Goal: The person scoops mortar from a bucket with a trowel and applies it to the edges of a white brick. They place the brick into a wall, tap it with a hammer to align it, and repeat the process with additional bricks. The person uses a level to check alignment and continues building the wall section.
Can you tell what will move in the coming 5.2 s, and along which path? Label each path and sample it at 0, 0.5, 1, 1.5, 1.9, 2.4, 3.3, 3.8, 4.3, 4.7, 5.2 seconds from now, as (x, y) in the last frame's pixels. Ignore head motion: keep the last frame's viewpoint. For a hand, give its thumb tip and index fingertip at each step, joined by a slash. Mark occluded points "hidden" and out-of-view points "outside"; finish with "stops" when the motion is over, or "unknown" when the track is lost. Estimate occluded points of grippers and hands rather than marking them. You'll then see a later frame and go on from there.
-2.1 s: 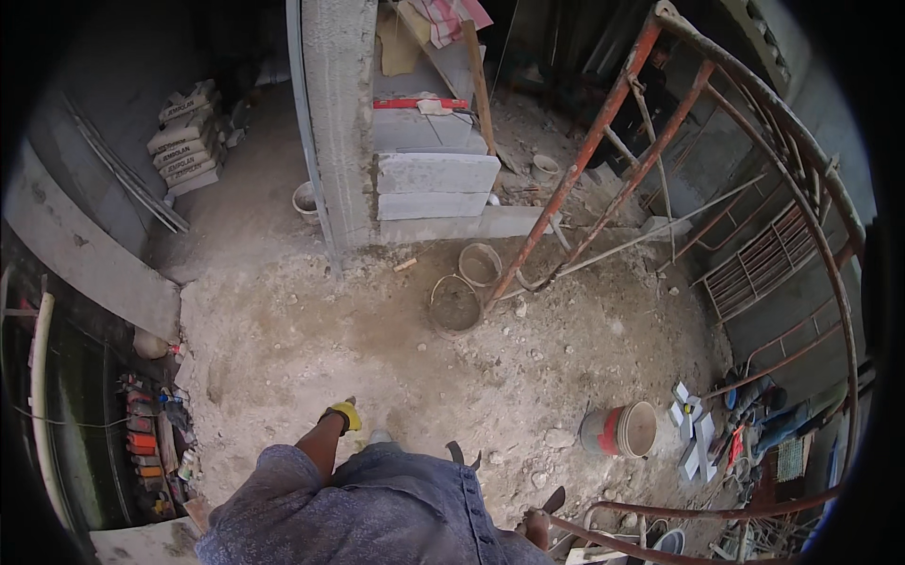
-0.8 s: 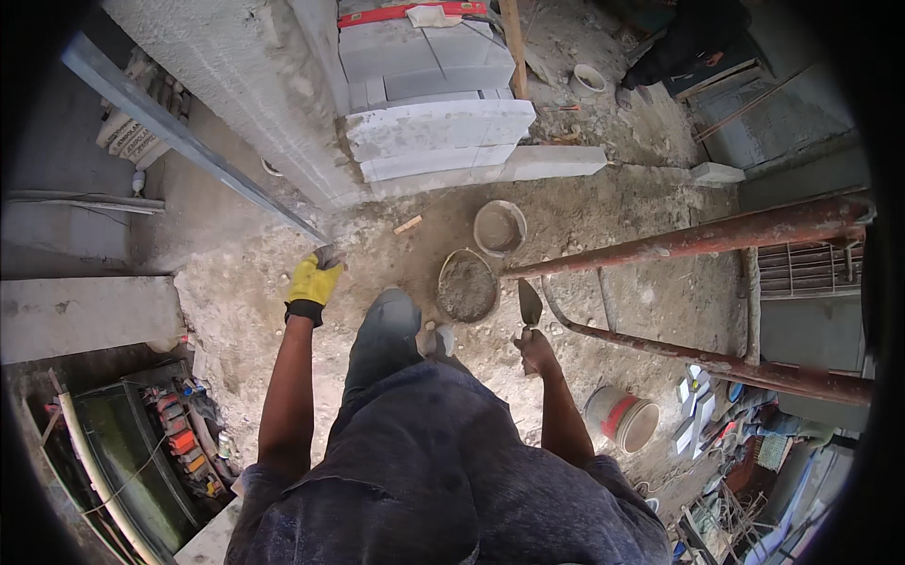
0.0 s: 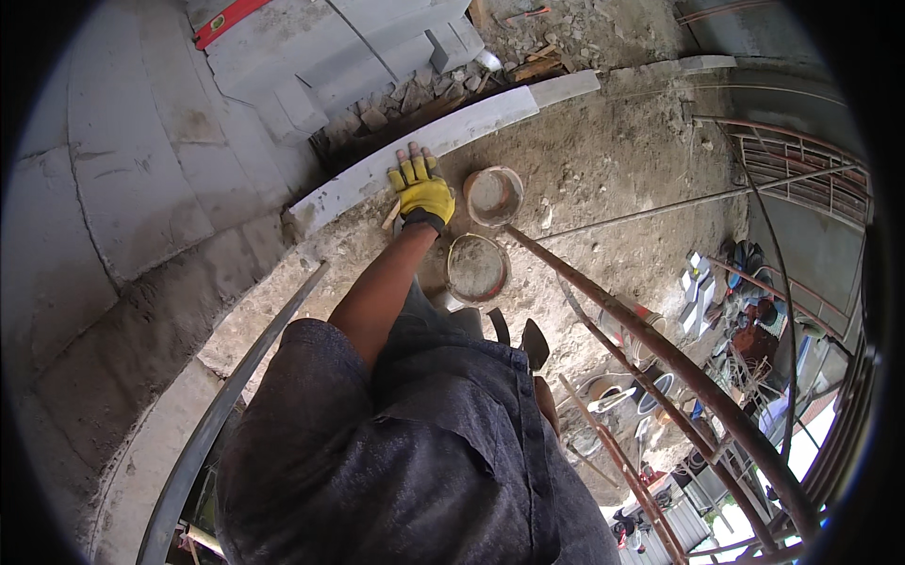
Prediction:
steel trowel with wooden handle: (534, 349) (488, 156) (432, 163) (386, 181) (485, 233) (506, 137) (564, 122) (508, 176) (360, 179) (358, 184) (353, 187)
left hand: (448, 191)/(433, 152) (379, 228)/(351, 193) (380, 229)/(350, 194) (385, 227)/(356, 197) (423, 192)/(385, 165) (431, 191)/(424, 148) (421, 204)/(416, 154) (354, 307)/(345, 303) (355, 398)/(346, 392) (325, 408)/(320, 402) (300, 376)/(292, 368)
right hand: (523, 384)/(525, 379) (498, 194)/(507, 178) (459, 204)/(466, 190) (425, 209)/(429, 195) (488, 274)/(497, 255) (507, 183)/(516, 173) (560, 167)/(565, 161) (489, 211)/(503, 208) (390, 205)/(399, 192) (373, 217)/(377, 206) (367, 209)/(385, 198)

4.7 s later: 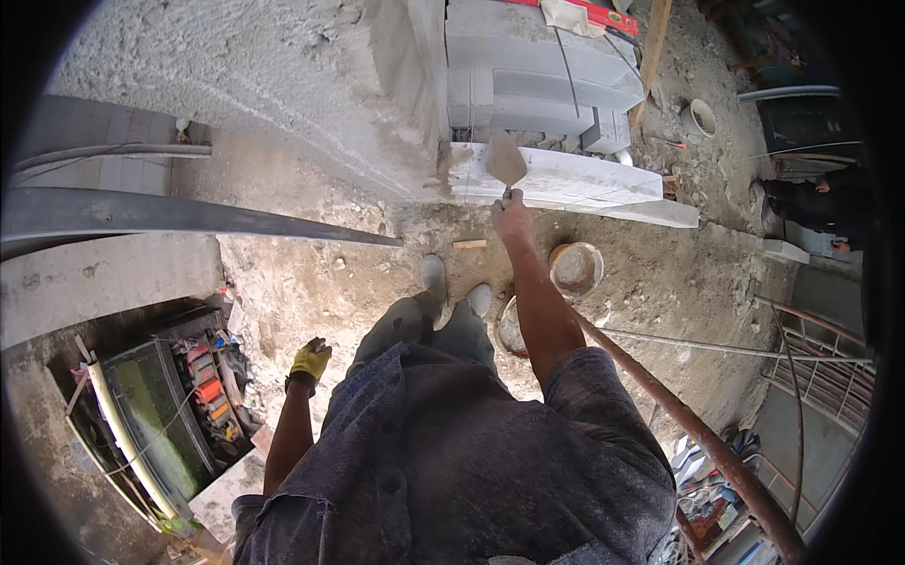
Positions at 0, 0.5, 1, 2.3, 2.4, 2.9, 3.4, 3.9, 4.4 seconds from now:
steel trowel with wooden handle: (506, 168) (508, 163) (487, 144) (517, 187) (505, 193) (475, 222) (481, 170) (596, 246) (427, 501)
left hand: (330, 347)/(326, 341) (332, 299)/(327, 290) (354, 315)/(348, 311) (391, 350)/(388, 349) (390, 349)/(390, 349) (327, 291)/(323, 281) (313, 337)/(310, 331) (322, 298)/(325, 288) (400, 246)/(409, 231)
right hand: (501, 201)/(509, 195) (509, 186)/(524, 189) (513, 141)/(523, 142) (543, 198)/(548, 199) (526, 208)/(531, 210) (473, 243)/(483, 239) (498, 195)/(503, 186) (579, 286)/(596, 284) (412, 483)/(411, 484)

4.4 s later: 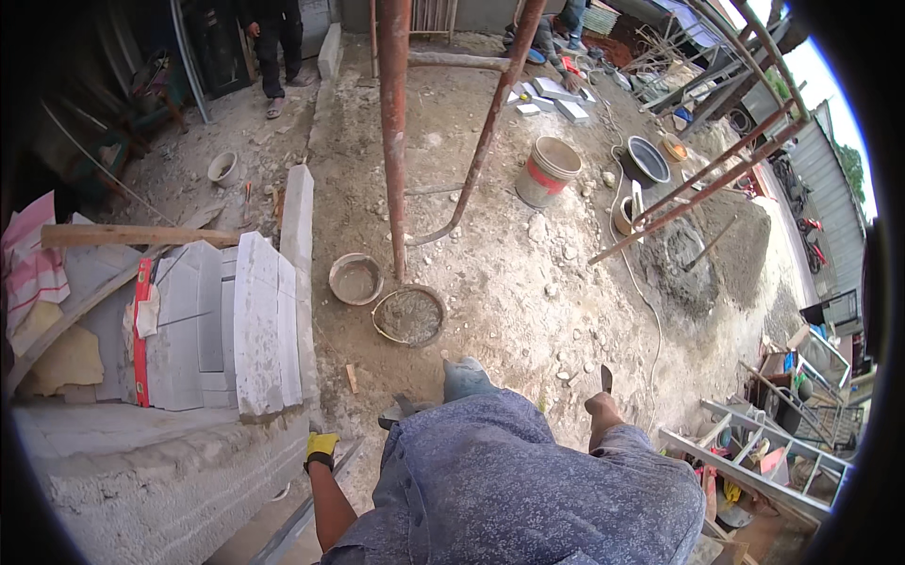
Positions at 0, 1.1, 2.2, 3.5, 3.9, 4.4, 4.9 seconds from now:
steel trowel with wooden handle: (607, 383) (616, 309) (551, 90) (482, 46) (468, 8) (483, 53) (519, 117)
small white cut brick: (527, 109) (527, 109) (527, 109) (492, 35) (480, 21) (492, 66) (533, 122)
left hand: (337, 446)/(327, 438) (464, 300)/(455, 305) (505, 101)/(496, 103) (479, 32)/(492, 39) (488, 21)/(474, 28) (491, 68)/(487, 74) (536, 129)/(530, 138)
right hand: (587, 403)/(590, 403) (603, 319)/(607, 324) (548, 92)/(546, 93) (508, 60)/(508, 57) (480, 18)/(477, 22) (487, 45)/(481, 43) (504, 95)/(501, 98)

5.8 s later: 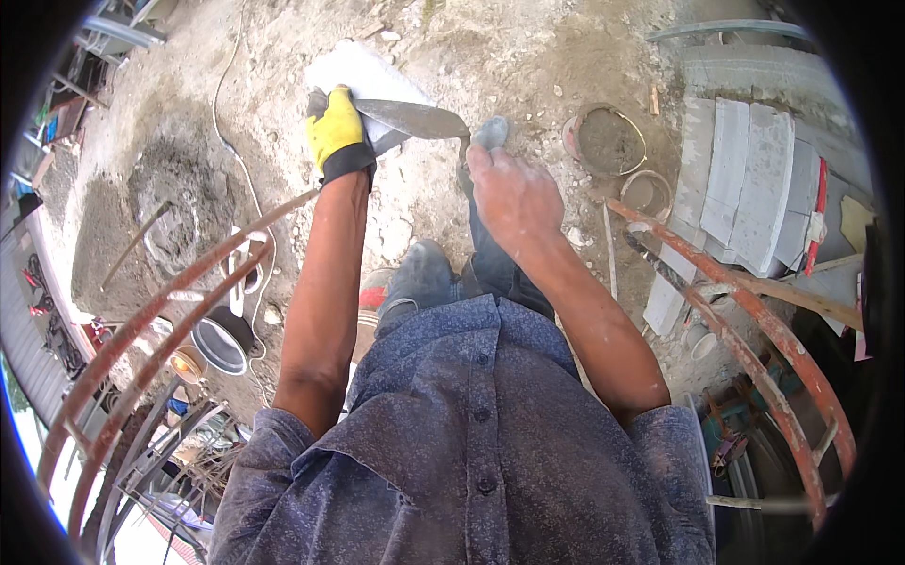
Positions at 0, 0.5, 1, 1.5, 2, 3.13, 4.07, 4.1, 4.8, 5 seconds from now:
steel trowel with wooden handle: (431, 123) outside hidden (804, 126) (833, 216) (834, 156) (832, 146) stops
small white cut brick: (368, 92) outside hidden hidden hidden (840, 134) stops
left hand: (337, 86)/(336, 82) outside unknown
right hand: (486, 163)/(488, 156) outside outside (787, 78)/(778, 86) (823, 169)/(818, 183) (825, 146)/(823, 148) (821, 129)/(820, 133) stops

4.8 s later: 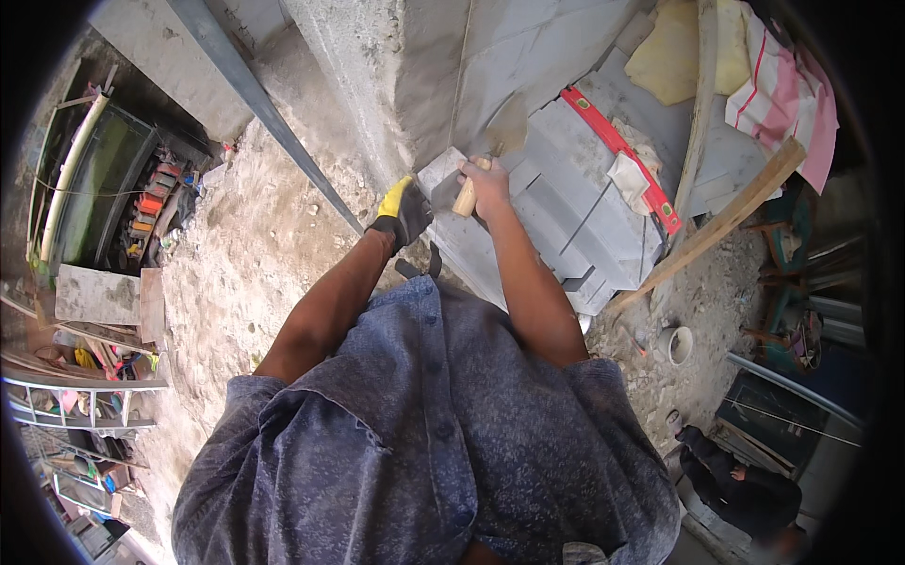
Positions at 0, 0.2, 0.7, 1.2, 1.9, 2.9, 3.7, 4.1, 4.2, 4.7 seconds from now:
steel trowel with wooden handle: (499, 140) (495, 136) (497, 136) (497, 139) (498, 137) (496, 136) (530, 194) (546, 183) (540, 175) (514, 161)
small white cut brick: (444, 178) (437, 174) (439, 177) (443, 174) (442, 173) (440, 176) (428, 178) stops
left hand: (411, 174)/(427, 182) (412, 184)/(424, 199) (413, 179)/(418, 203) (423, 176)/(429, 197) (423, 179)/(425, 201) (424, 188)/(422, 198) (407, 181)/(403, 195) stops
right hand: (457, 163)/(471, 158) (453, 161)/(467, 157) (461, 162)/(474, 161) (460, 161)/(467, 157) (459, 159)/(469, 157) (454, 161)/(461, 160) (495, 206)/(498, 210) (527, 171)/(517, 174) (517, 163)/(508, 165) (490, 159)/(483, 167)

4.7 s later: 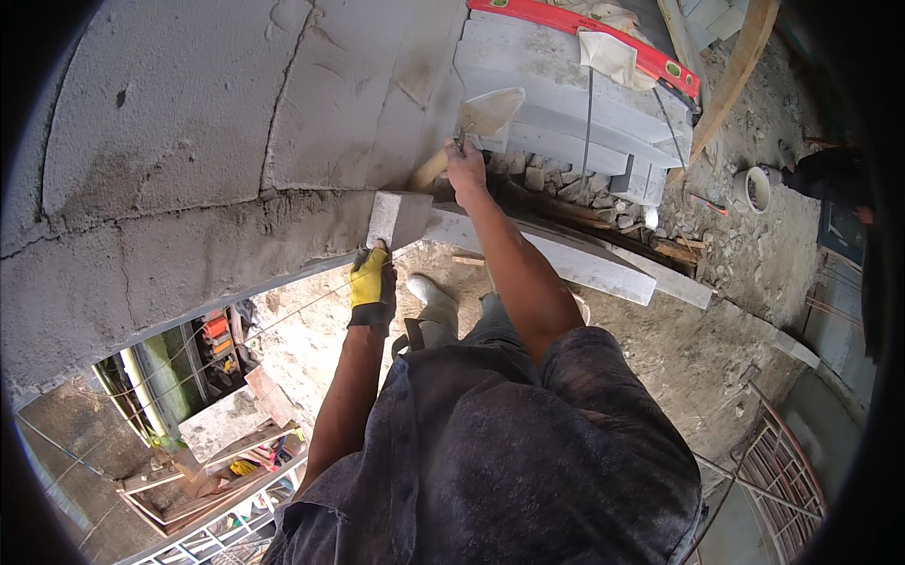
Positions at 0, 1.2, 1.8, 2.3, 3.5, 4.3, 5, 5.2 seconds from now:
steel trowel with wooden handle: (478, 121) (484, 131) (482, 120) (505, 121) (477, 81) (496, 120) (578, 234) (502, 294)
small white cut brick: (397, 220) (395, 221) (395, 216) (398, 217) (400, 200) (448, 189) (483, 231) (487, 267)
left hand: (380, 241)/(387, 250) (374, 241)/(383, 253) (389, 255)/(381, 245) (379, 239)/(383, 245) (396, 220)/(395, 221) (441, 254)/(435, 245) (478, 254)/(481, 244) (465, 283)/(468, 269)
right hand: (450, 138)/(451, 148) (450, 151)/(455, 153) (452, 144)/(456, 146) (461, 143)/(467, 142) (451, 137)/(458, 126) (474, 158)/(490, 132) (556, 282)/(577, 270) (511, 343)/(522, 331)

